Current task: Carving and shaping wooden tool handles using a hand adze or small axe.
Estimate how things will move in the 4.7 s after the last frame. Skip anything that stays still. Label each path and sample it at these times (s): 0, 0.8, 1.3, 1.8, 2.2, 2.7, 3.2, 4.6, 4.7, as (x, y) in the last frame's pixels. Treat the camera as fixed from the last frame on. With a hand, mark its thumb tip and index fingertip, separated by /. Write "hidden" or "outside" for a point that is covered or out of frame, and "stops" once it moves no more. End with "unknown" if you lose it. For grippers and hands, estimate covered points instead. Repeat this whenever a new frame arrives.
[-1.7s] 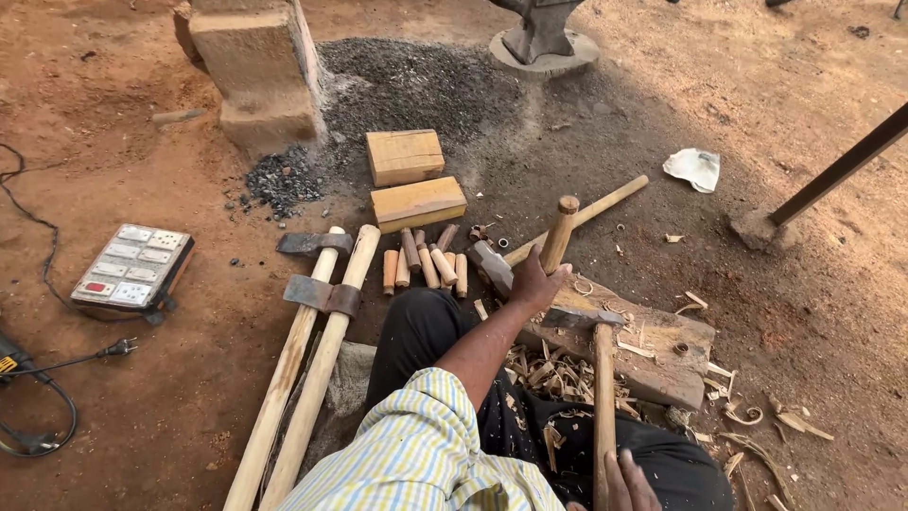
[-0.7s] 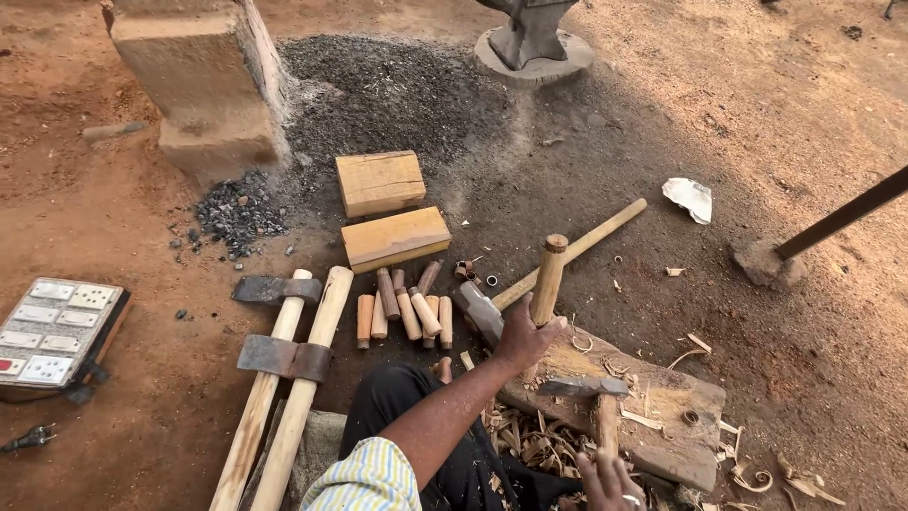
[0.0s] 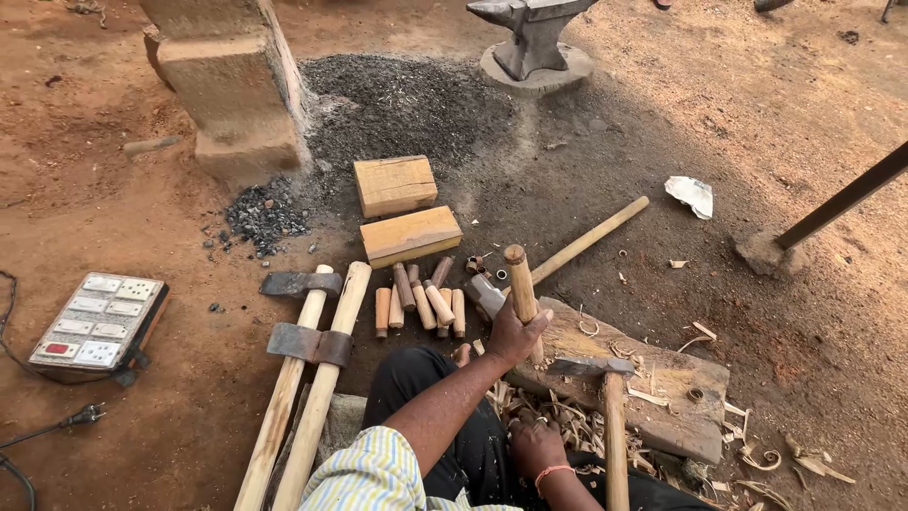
carved wooden handle: (526, 304) (507, 299) (499, 325) (520, 348) (529, 351) stops
hand adze with wooden shaft: (614, 423) (614, 423) (614, 423) (577, 432) (598, 407) (606, 404) (585, 397) (590, 390) (617, 402)
left hand: (549, 315)/(534, 304) (530, 306)/(521, 304) (512, 314)/(507, 315) (530, 326)/(522, 325) (538, 326)/(522, 322) (541, 326)/(527, 325) (540, 330)/(533, 330) stops
right hand: (516, 441)/(514, 435) (651, 492)/(696, 465) (634, 492)/(670, 441) (592, 484)/(609, 418) (609, 479)/(625, 406) (615, 473)/(633, 398) (600, 467)/(601, 387) (602, 460)/(611, 385) (614, 467)/(638, 392)

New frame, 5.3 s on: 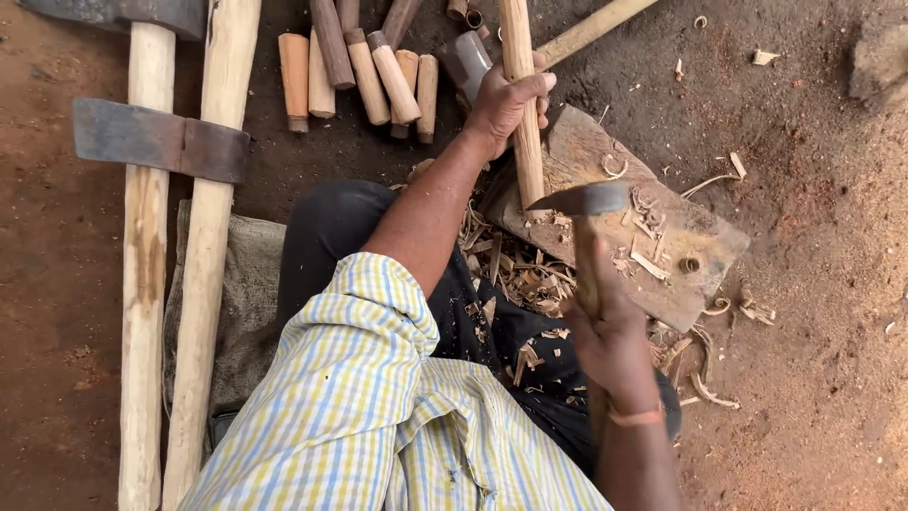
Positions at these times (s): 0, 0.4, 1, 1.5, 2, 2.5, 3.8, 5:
carved wooden handle: (522, 99) (525, 101) (520, 112) (525, 101) (535, 103) (536, 103) (536, 115) (636, 82)
hand adze with wooden shaft: (592, 263) (686, 292) (712, 329) (702, 317) (714, 322) (663, 297) (649, 302) (610, 252)
left hand: (555, 80)/(545, 62) (556, 69)/(538, 61) (552, 81)/(544, 63) (561, 74)/(542, 52) (563, 77)/(549, 55) (564, 63)/(535, 53) (565, 87)/(558, 59) (663, 124)/(647, 107)
right hand: (581, 317)/(623, 247) (624, 331)/(704, 276) (642, 353)/(742, 298) (635, 348)/(739, 301) (643, 348)/(748, 299) (608, 340)/(671, 269) (616, 347)/(698, 287) (582, 278)/(633, 224)

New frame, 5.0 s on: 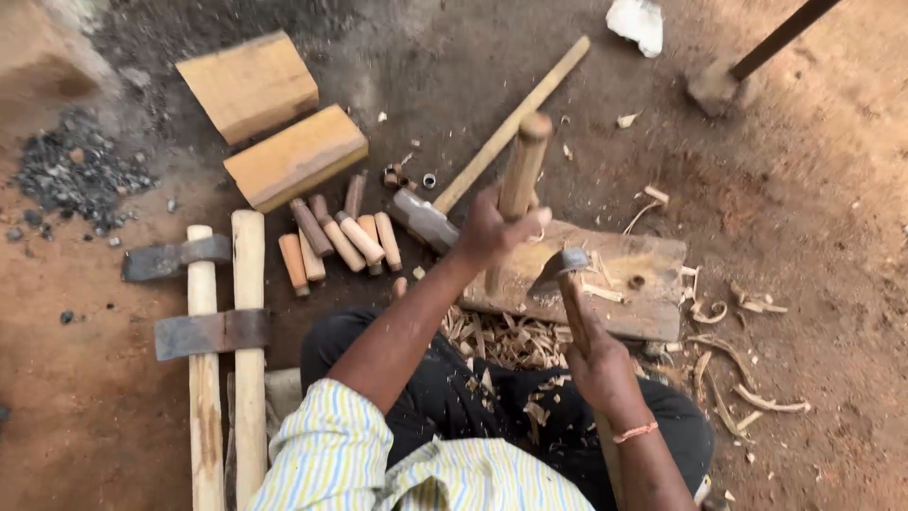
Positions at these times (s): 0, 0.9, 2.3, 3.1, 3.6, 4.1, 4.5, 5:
carved wooden handle: (514, 203) (515, 199) (506, 215) (495, 208) (496, 215) (498, 214) (482, 217) (487, 218)
hand adze with wooden shaft: (579, 319) (572, 330) (587, 334) (570, 335) (595, 328) (584, 334) (572, 338) (619, 339)
left hand: (543, 220)/(532, 213) (519, 100)/(563, 115) (519, 130)/(521, 152) (487, 125)/(513, 137) (519, 132)/(519, 154) (515, 137)/(514, 154) (478, 133)/(495, 149) (494, 133)/(507, 155)
right hand: (569, 349)/(583, 291) (563, 356)/(579, 300) (572, 367)/(586, 305) (564, 364)/(572, 298) (574, 374)/(591, 304) (559, 369)/(570, 308) (566, 368)/(574, 304) (584, 376)/(610, 311)

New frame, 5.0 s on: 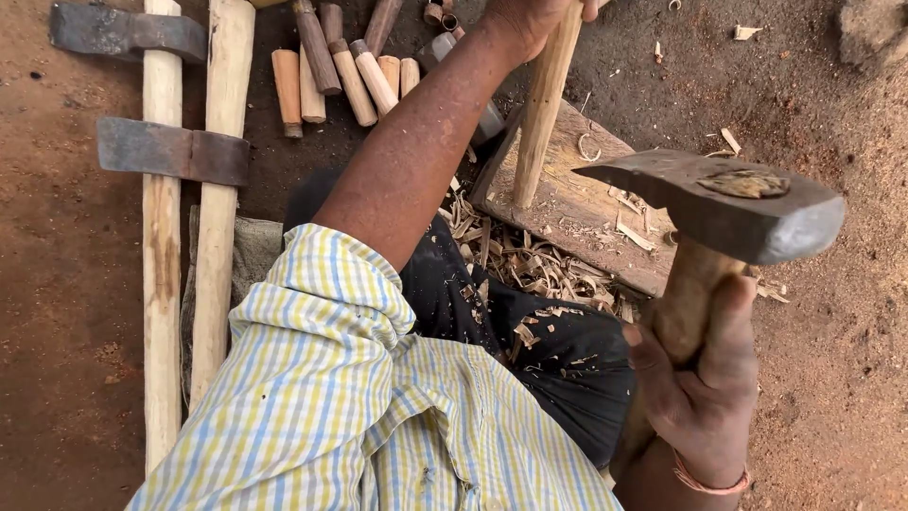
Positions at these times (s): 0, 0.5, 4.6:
hand adze with wooden shaft: (692, 298) (692, 289) (649, 283)
right hand: (622, 321)/(706, 267) (624, 317)/(698, 259) (609, 307)/(669, 253)

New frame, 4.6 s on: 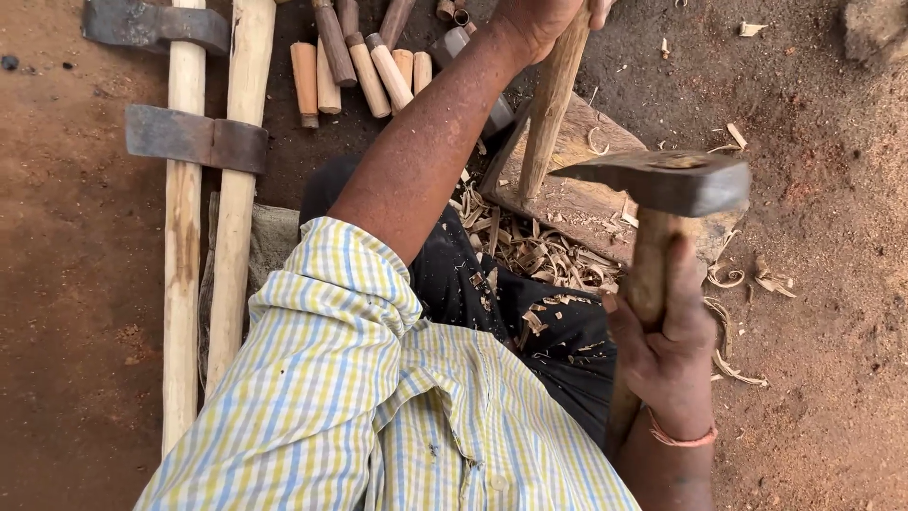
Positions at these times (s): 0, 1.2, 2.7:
carved wooden handle: hidden (568, 31) (593, 36)
hand adze with wooden shaft: (651, 265) (605, 189) (594, 196)
right hand: (612, 292)/(670, 234) (582, 236)/(622, 172) (567, 232)/(607, 171)

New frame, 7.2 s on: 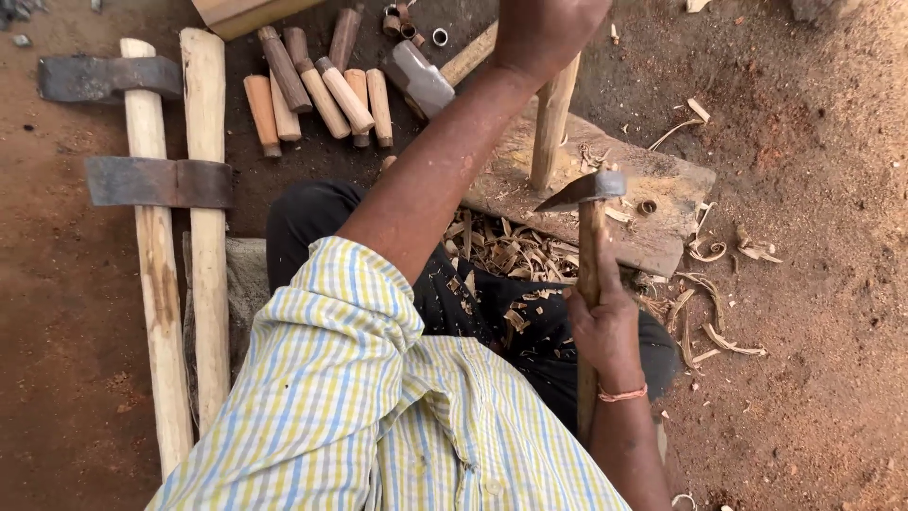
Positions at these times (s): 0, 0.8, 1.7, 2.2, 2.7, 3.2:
carved wooden handle: hidden (472, 194) (446, 158) (454, 157) (462, 153) (460, 142)
hand adze with wooden shaft: (592, 248) (654, 399) stops
small metal ferrule ring: (647, 207) (647, 207) (572, 227) (487, 251) (494, 242) (804, 263)
right hand: (575, 294)/(610, 230) outside (643, 324)/(672, 316) (480, 256)/(507, 227) (488, 249)/(513, 220) (762, 255)/(767, 256)

